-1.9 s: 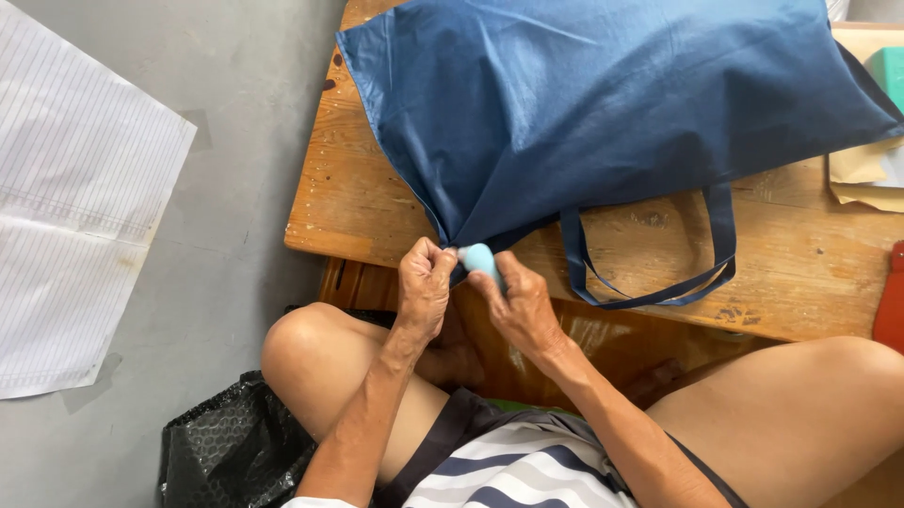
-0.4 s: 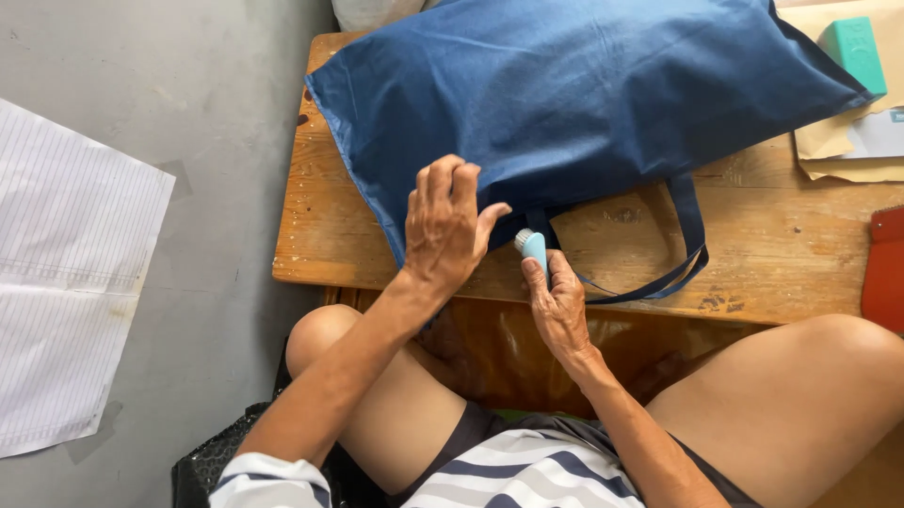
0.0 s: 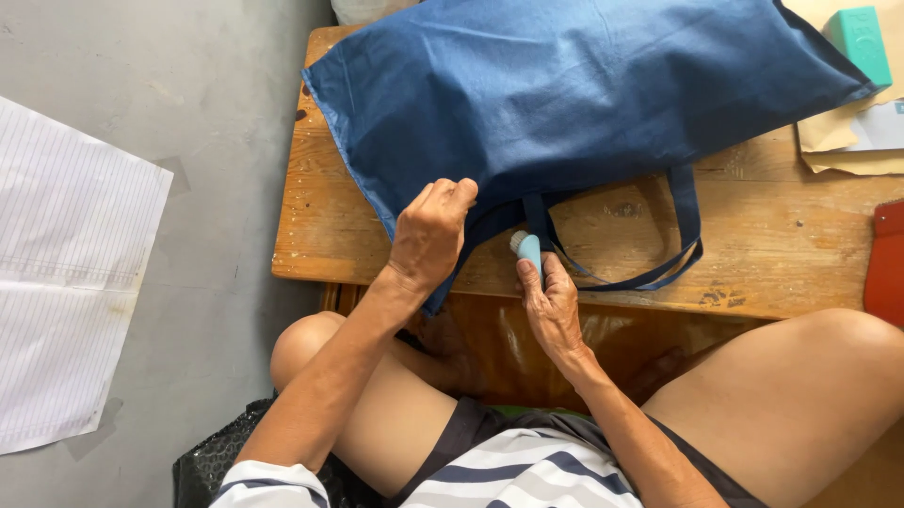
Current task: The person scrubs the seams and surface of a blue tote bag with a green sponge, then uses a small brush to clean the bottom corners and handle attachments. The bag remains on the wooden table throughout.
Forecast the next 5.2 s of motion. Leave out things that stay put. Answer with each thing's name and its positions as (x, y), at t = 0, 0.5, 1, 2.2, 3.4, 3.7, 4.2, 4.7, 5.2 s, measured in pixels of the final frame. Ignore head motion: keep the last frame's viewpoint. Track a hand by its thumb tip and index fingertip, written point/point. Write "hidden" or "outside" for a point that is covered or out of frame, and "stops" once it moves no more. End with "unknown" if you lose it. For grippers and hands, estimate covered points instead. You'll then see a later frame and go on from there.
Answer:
blue tote bag: (565, 82) (571, 43) (539, 57) (561, 41) (568, 39) (568, 39) (568, 36) (573, 27) (578, 40)
small light blue brush: (531, 260) (568, 113) (507, 188) (561, 173) (504, 181) (586, 158) (537, 166) (614, 142) (619, 139)
left hand: (468, 199)/(469, 200) (447, 117)/(480, 116) (450, 152)/(480, 111) (516, 189)/(486, 125) (538, 102)/(521, 104) (537, 96)/(516, 96) (533, 90)/(514, 97) (538, 17)/(555, 87) (624, 186)/(619, 116)
right hand: (525, 258)/(523, 274) (556, 116)/(558, 122) (505, 193)/(500, 200) (558, 178)/(564, 188) (499, 188)/(506, 199) (582, 155)/(581, 151) (536, 172)/(537, 179) (611, 146)/(607, 161) (617, 138)/(615, 158)

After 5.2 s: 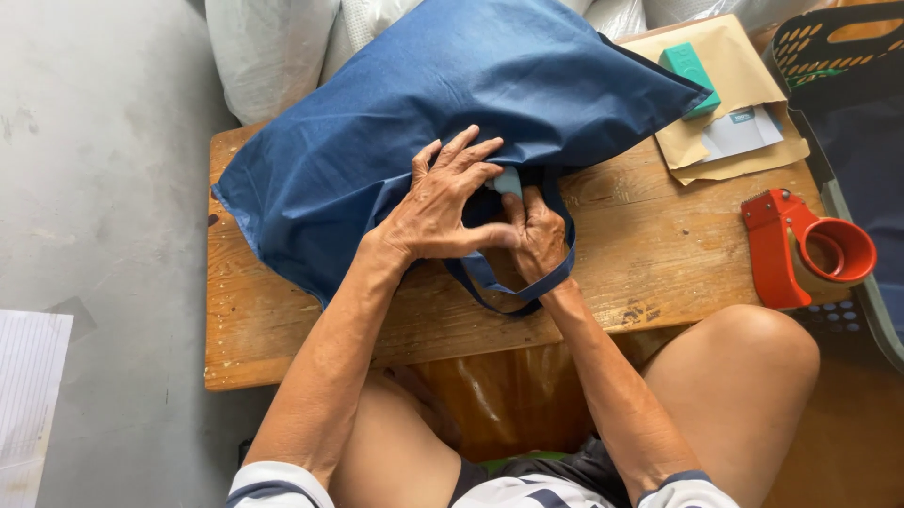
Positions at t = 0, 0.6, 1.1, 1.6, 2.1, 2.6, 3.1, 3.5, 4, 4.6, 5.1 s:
blue tote bag: (445, 120) (445, 117) (436, 119) (426, 112) (425, 109) (420, 109) (415, 104) (416, 101) (413, 106) (409, 108) (397, 115)
small light blue brush: (511, 192) (569, 165) (574, 229) (535, 148) (571, 165) (582, 114) (533, 60) (540, 61) (546, 114) (471, 182) (541, 121)
left hand: (518, 239)/(501, 176) (497, 261)/(481, 163) (462, 181)/(470, 173) (491, 159)/(482, 158) (454, 108)/(452, 140) (453, 126)/(449, 149) (441, 143)/(475, 85) (457, 108)/(438, 125) (448, 103)/(434, 124) (442, 100)/(430, 124) (445, 127)/(446, 115)
right hand: (508, 193)/(514, 208) (563, 162)/(567, 169) (548, 233)/(593, 226) (517, 157)/(518, 145) (549, 172)/(563, 177) (575, 128)/(585, 123) (531, 72)/(547, 67) (524, 80)/(547, 76) (551, 116)/(553, 129) (468, 190)/(474, 192) (547, 123)/(551, 134)

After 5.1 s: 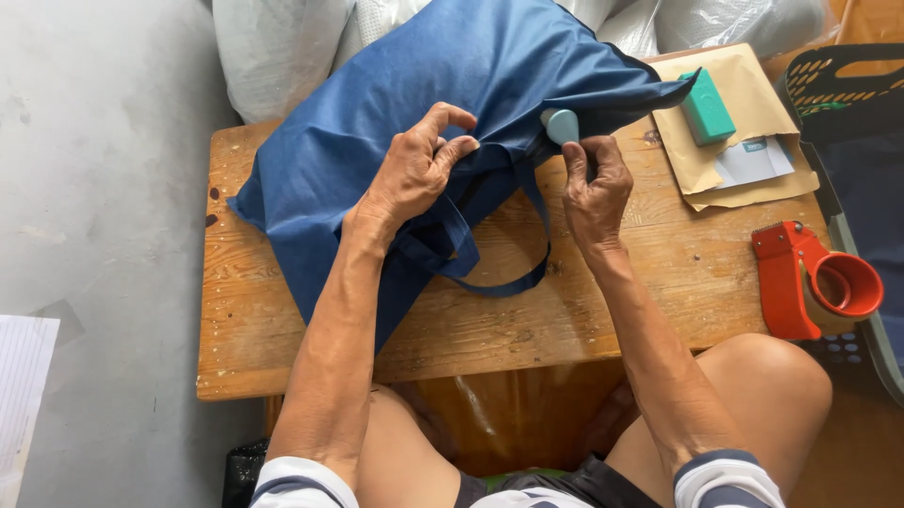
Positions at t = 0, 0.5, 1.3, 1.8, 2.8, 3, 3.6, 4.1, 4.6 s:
small light blue brush: (566, 137) (607, 106) (646, 93) (665, 78) (562, 139) (593, 127) (570, 135) (510, 191) (469, 234)
left hand: (473, 139)/(474, 126) (478, 147)/(472, 152) (477, 147)/(471, 156) (479, 145)/(463, 159) (477, 144)/(472, 153) stops
right hand: (573, 139)/(575, 151) (607, 110)/(612, 124) (654, 90)/(654, 110) (669, 70)/(664, 99) (570, 142)/(568, 156) (602, 135)/(598, 145) (585, 136)/(576, 157) (514, 188)/(517, 202) (480, 237)/(480, 246)

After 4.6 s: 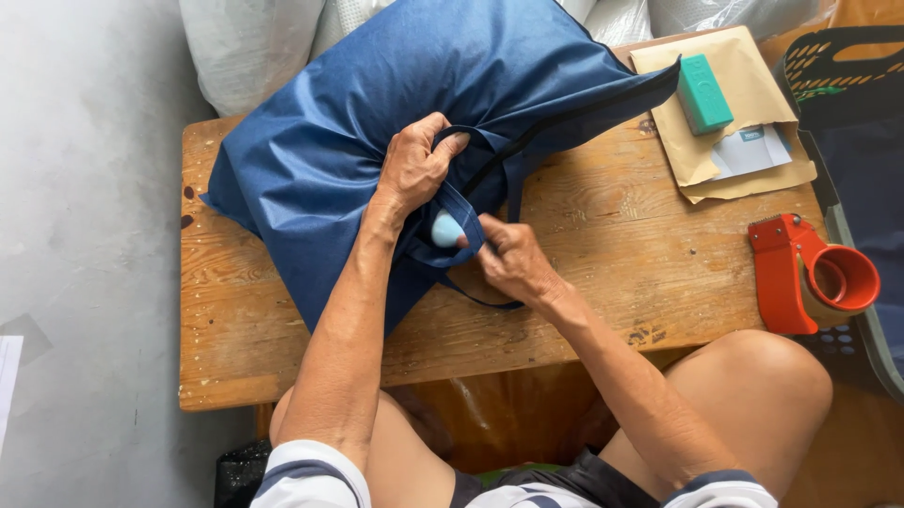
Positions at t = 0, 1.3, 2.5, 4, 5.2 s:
blue tote bag: (410, 116) (430, 153) (473, 177) (446, 156) (442, 165)
small light blue brush: (456, 234) (568, 248) (548, 306) (543, 260) (522, 322)
left hand: (463, 136)/(456, 146) (514, 348)/(521, 350) (375, 180)/(291, 152) (510, 332)/(502, 326) (497, 352)/(497, 356)
right hand: (468, 237)/(468, 247) (575, 248)/(572, 263) (560, 325)/(559, 328) (546, 266)/(542, 248) (526, 333)/(515, 314)

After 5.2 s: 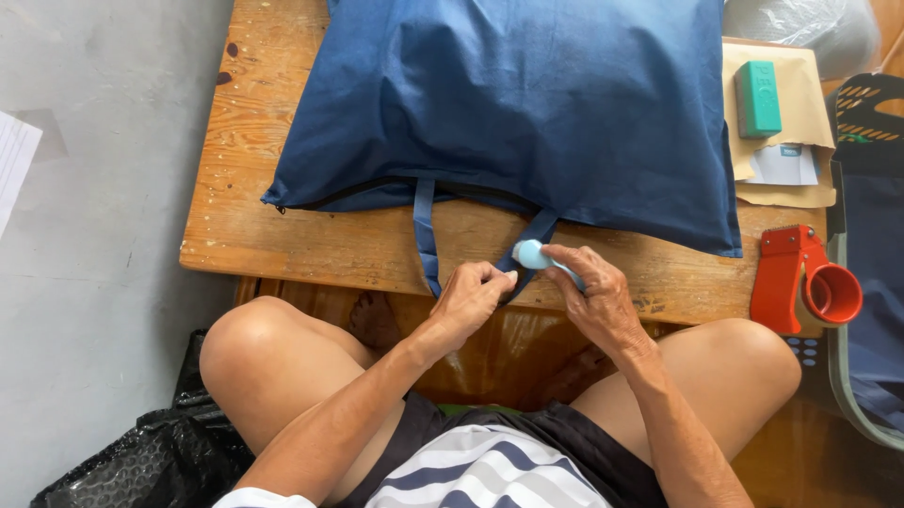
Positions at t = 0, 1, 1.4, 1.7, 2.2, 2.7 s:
small light blue brush: (547, 260) (536, 247) (549, 247) (531, 272) (532, 261) (510, 286)
left hand: (515, 283)/(510, 289) (512, 300)/(517, 302) (512, 295)/(516, 297) (514, 294)/(516, 295) (526, 235)/(533, 241) (511, 230)/(551, 216)
right hand: (548, 271)/(543, 250) (532, 255)/(529, 237) (549, 254)/(546, 235) (529, 279)/(524, 266) (538, 267)/(533, 255) (508, 290)/(500, 276)

